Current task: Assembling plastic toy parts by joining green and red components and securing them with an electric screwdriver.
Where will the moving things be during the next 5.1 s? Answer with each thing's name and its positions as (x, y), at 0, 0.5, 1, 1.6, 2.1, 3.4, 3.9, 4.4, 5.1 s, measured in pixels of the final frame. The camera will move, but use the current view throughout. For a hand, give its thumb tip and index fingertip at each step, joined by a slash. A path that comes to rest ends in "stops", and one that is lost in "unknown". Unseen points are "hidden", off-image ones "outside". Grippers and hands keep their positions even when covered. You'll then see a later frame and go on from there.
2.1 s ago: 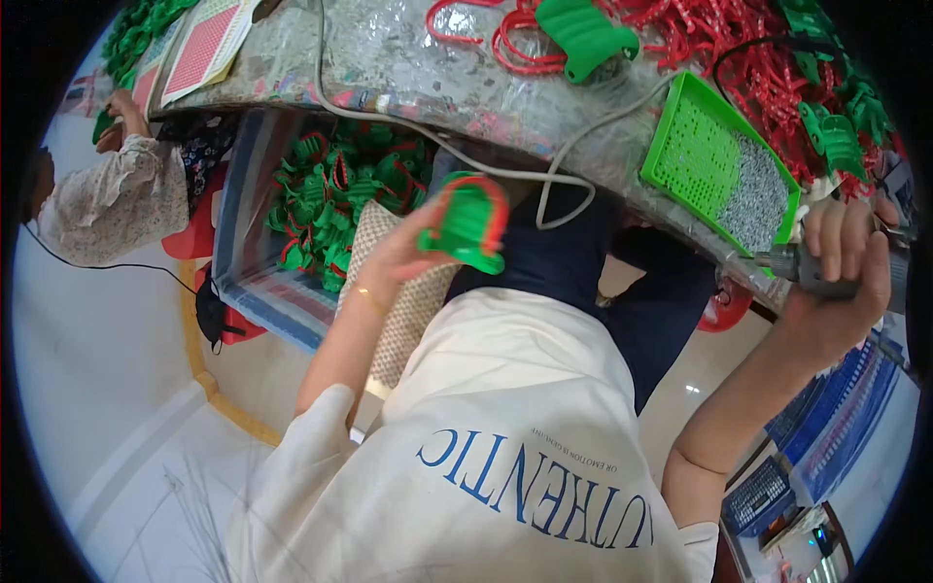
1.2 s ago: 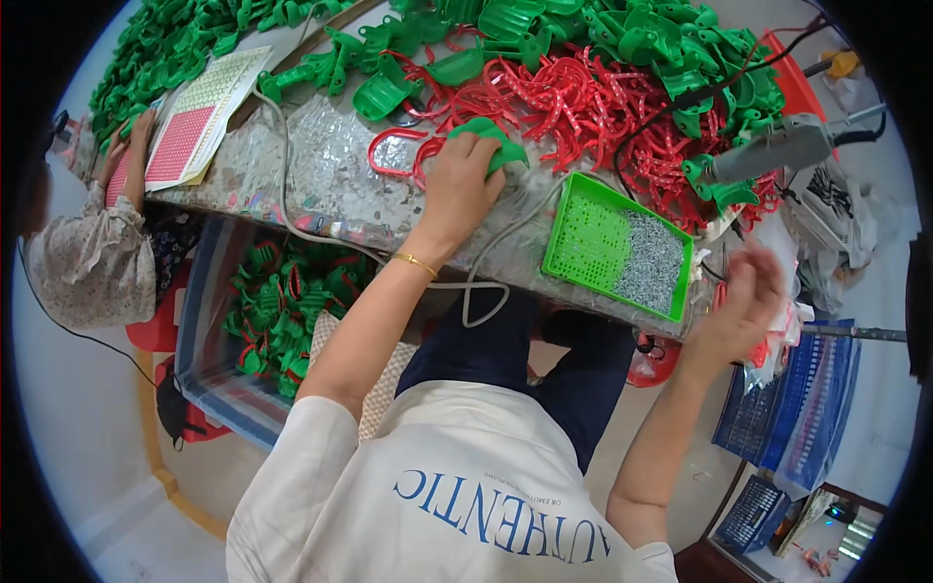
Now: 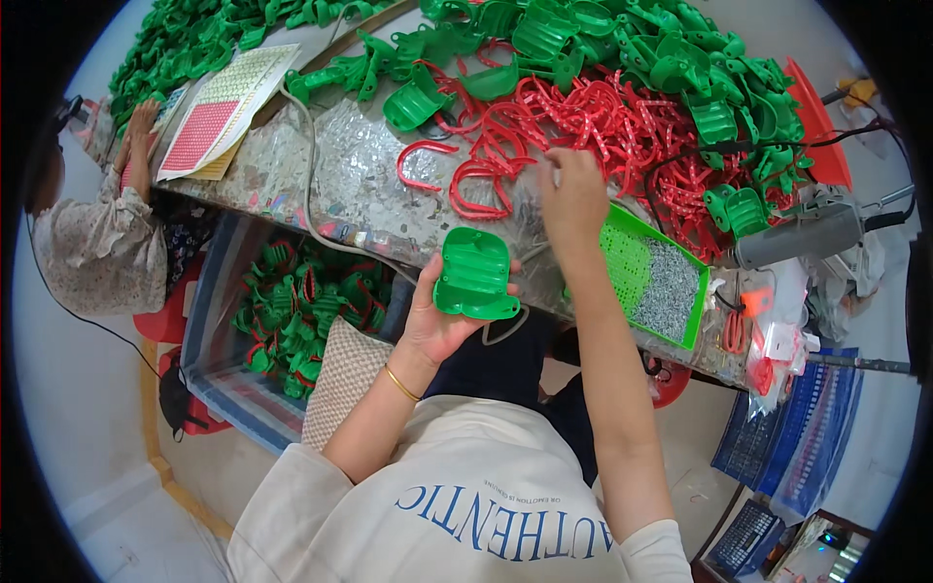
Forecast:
green plastic toy jaw shell: (475, 274) (475, 270) (382, 170) (440, 177) (646, 329) (652, 349) (644, 352) (614, 350) (597, 350)
red U-shaped teeth strip: hidden (550, 168) (598, 186) (613, 328) (669, 332) (655, 334) (647, 335) (620, 328) (601, 331)
left hand: (435, 250)/(492, 243) (436, 251)/(487, 240) (368, 163)/(357, 143) (435, 169)/(418, 148) (627, 296)/(655, 303) (654, 363)/(642, 300) (651, 369)/(640, 304) (599, 331)/(631, 334) (581, 332)/(611, 337)
right hand: (538, 169)/(546, 157) (557, 195)/(566, 185) (600, 196)/(607, 188) (641, 324)/(640, 308) (691, 333)/(691, 320) (668, 335)/(668, 331) (659, 337)/(658, 335) (712, 317)/(718, 312) (782, 250)/(762, 220)

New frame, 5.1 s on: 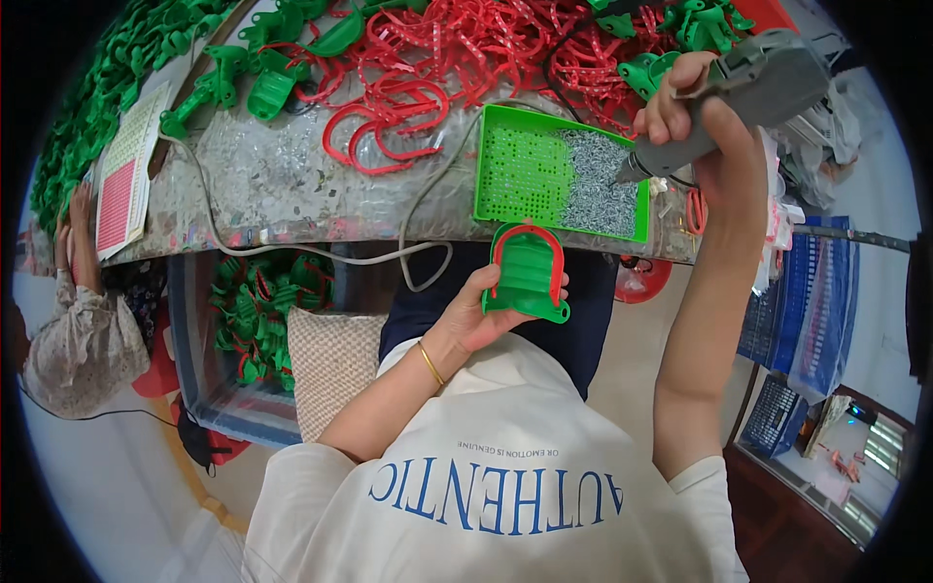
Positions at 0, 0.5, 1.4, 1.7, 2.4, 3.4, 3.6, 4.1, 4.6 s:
grey electric screwdriver: (729, 105) (643, 148) (629, 150) (634, 179) (604, 206) (552, 225) (558, 223) (568, 223) (553, 221)
green plastic toy jaw shell: (526, 273) (522, 273) (518, 271) (520, 273) (521, 276) (505, 287) (514, 281) stops
red U-shaped teeth strip: (528, 249) (523, 251) (520, 248) (522, 249) (526, 250) (511, 259) (516, 254) stops
left hand: (498, 259)/(547, 251) (490, 263)/(545, 256) (488, 259)/(542, 253) (492, 259)/(544, 254) (492, 264)/(545, 256) (472, 269)/(536, 267) (483, 260)/(537, 258) (478, 252)/(535, 254) (479, 259)/(532, 259)
right hand: (712, 112)/(677, 79) (589, 126)/(599, 120) (585, 127)/(592, 125) (592, 150)/(600, 140) (574, 171)/(581, 171) (553, 197)/(556, 181) (560, 189)/(560, 167) (564, 180)/(571, 157) (555, 179)/(560, 170)

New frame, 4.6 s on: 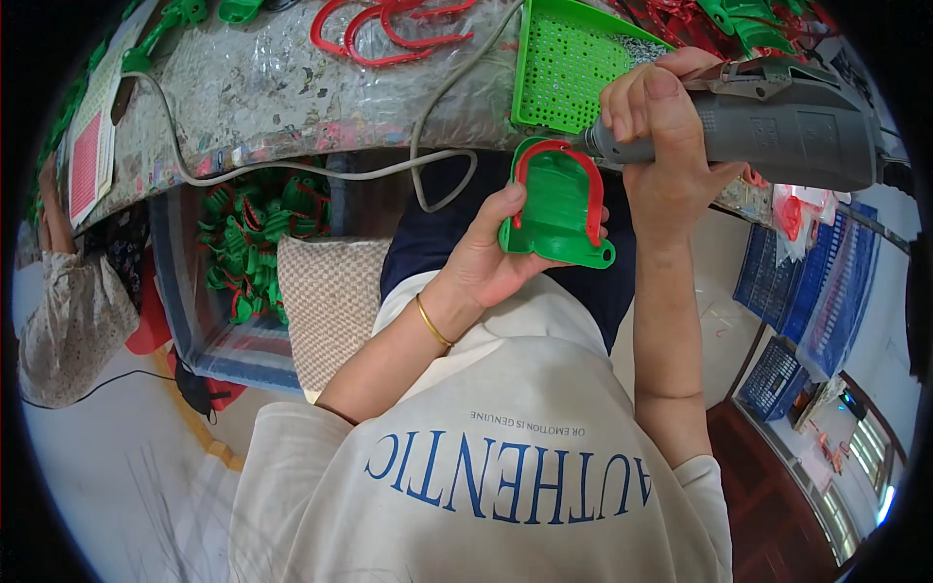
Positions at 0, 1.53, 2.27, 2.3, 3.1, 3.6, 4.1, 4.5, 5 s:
grey electric screwdriver: (744, 128) (709, 61) (738, 89) (747, 97) (787, 212) (825, 230) (724, 75) (696, 67) (719, 80)
green plastic toy jaw shell: (557, 204) (537, 197) (541, 195) (542, 197) (559, 191) (544, 176) (477, 116) (474, 128) (479, 124)
red U-shaped teeth strip: (560, 168) (541, 165) (543, 164) (545, 164) (561, 152) (545, 131) (473, 74) (470, 88) (472, 87)
left hand: (518, 175)/(581, 180) (494, 173)/(566, 174) (501, 173)/(569, 172) (502, 173)/(571, 173) (517, 159)/(579, 159) (488, 147)/(561, 141) (400, 96)/(497, 77) (399, 112)/(493, 88) (408, 108)/(497, 88)
right hand: (656, 76)/(661, 66) (634, 29)/(642, 25) (671, 42)/(679, 33) (688, 46)/(695, 36) (720, 154)/(714, 142) (776, 186)/(765, 134) (647, 34)/(656, 19) (619, 35)/(629, 28) (647, 31)/(657, 24)

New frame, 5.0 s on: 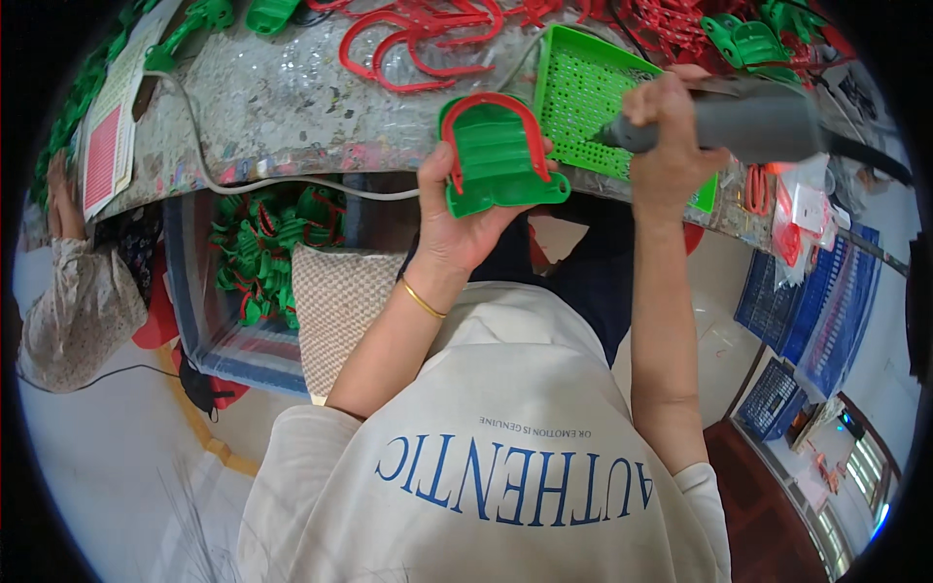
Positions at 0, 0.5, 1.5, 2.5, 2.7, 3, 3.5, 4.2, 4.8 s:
grey electric screwdriver: (722, 124) outside (367, 497) (844, 300) (816, 166) (872, 154) hidden hidden hidden
green plastic toy jaw shell: (497, 156) (538, 185) (533, 214) (300, 256) (276, 234) hidden hidden hidden hidden
red U-shaped teeth strip: (493, 120) (526, 145) (538, 164) (286, 233) (267, 221) hidden hidden hidden hidden
green plastic toy jaw shell: (273, 15) (273, 15) (273, 15) (273, 15) (273, 15) (273, 15) outside (448, 176) (435, 190)
left hand: (432, 138)/(515, 120) (487, 159)/(554, 147) (503, 179)/(542, 160) (272, 253)/(275, 226) (237, 235)/(249, 222) (208, 204)/(198, 202) (273, 41)/(262, 31) (366, 180)/(400, 127) (372, 172)/(444, 143)
right hand: (658, 75)/(668, 67) (672, 124)/(645, 83) (709, 262)/(673, 173) unknown

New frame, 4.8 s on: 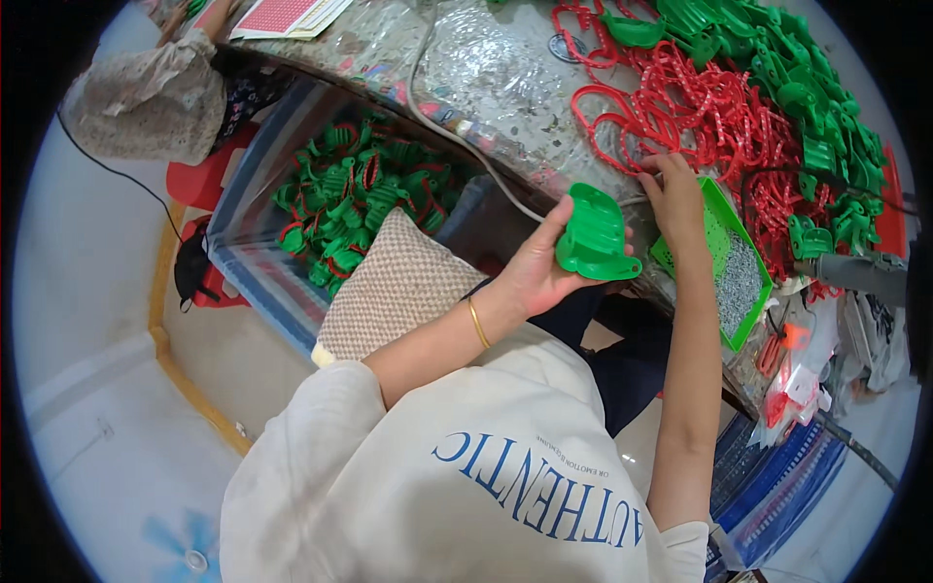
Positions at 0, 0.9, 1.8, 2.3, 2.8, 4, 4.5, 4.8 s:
grey electric screwdriver: (857, 271) (857, 271) (857, 271) (857, 271) (857, 271) (857, 271) (872, 294) (883, 367)
green plastic toy jaw shell: (596, 236) (627, 242) (626, 320) (623, 288) (648, 312) (648, 315) (649, 311) (662, 321)
red U-shaped teeth strip: (646, 154) (644, 220) (641, 284) (674, 276) (661, 304) (654, 297) (659, 291) (673, 299)
left hand: (565, 195)/(612, 209) (622, 214)/(646, 198) (620, 283)/(661, 275) (606, 247)/(657, 266) (639, 304)/(658, 258) (647, 314)/(661, 270) (639, 285)/(667, 298) (659, 293)/(680, 312)
right hand: (641, 175)/(646, 159) (649, 261)/(659, 239) (673, 291)/(682, 264) (705, 294)/(716, 279) (675, 310)/(675, 303) (668, 311)/(670, 306) (858, 282)/(869, 267) (858, 372)/(854, 303)

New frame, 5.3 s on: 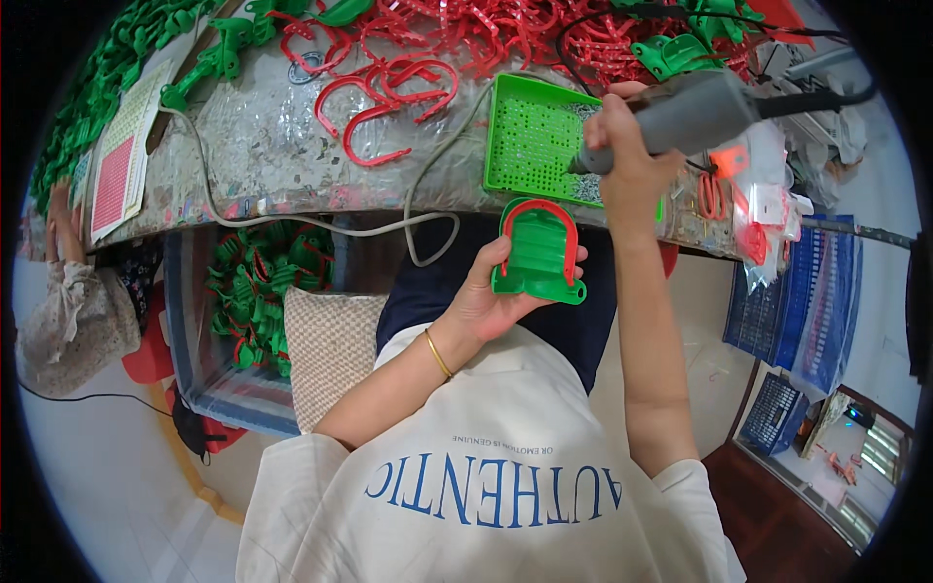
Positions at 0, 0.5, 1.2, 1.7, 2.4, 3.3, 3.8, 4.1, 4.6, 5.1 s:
grey electric screwdriver: (674, 121) (626, 111) (623, 109) (633, 135) (573, 156) (596, 117) (610, 123) (588, 218) (625, 265) (539, 174)
green plastic toy jaw shell: (536, 254) (536, 249) (531, 246) (531, 245) (529, 251) (523, 248) (520, 247) (520, 243) (525, 243) (516, 237)
red U-shaped teeth strip: (539, 226) (540, 221) (535, 218) (534, 217) (533, 221) (526, 219) (523, 218) (522, 212) (529, 212) (514, 207)
right hand: (603, 102)/(612, 91) (571, 100)/(578, 94) (583, 97)/(591, 92) (599, 122)/(601, 104) (600, 142)/(604, 126) (561, 99)/(566, 90) (596, 96)/(603, 87) (643, 168)/(641, 149) (632, 192)/(630, 178) (681, 219)/(678, 177)

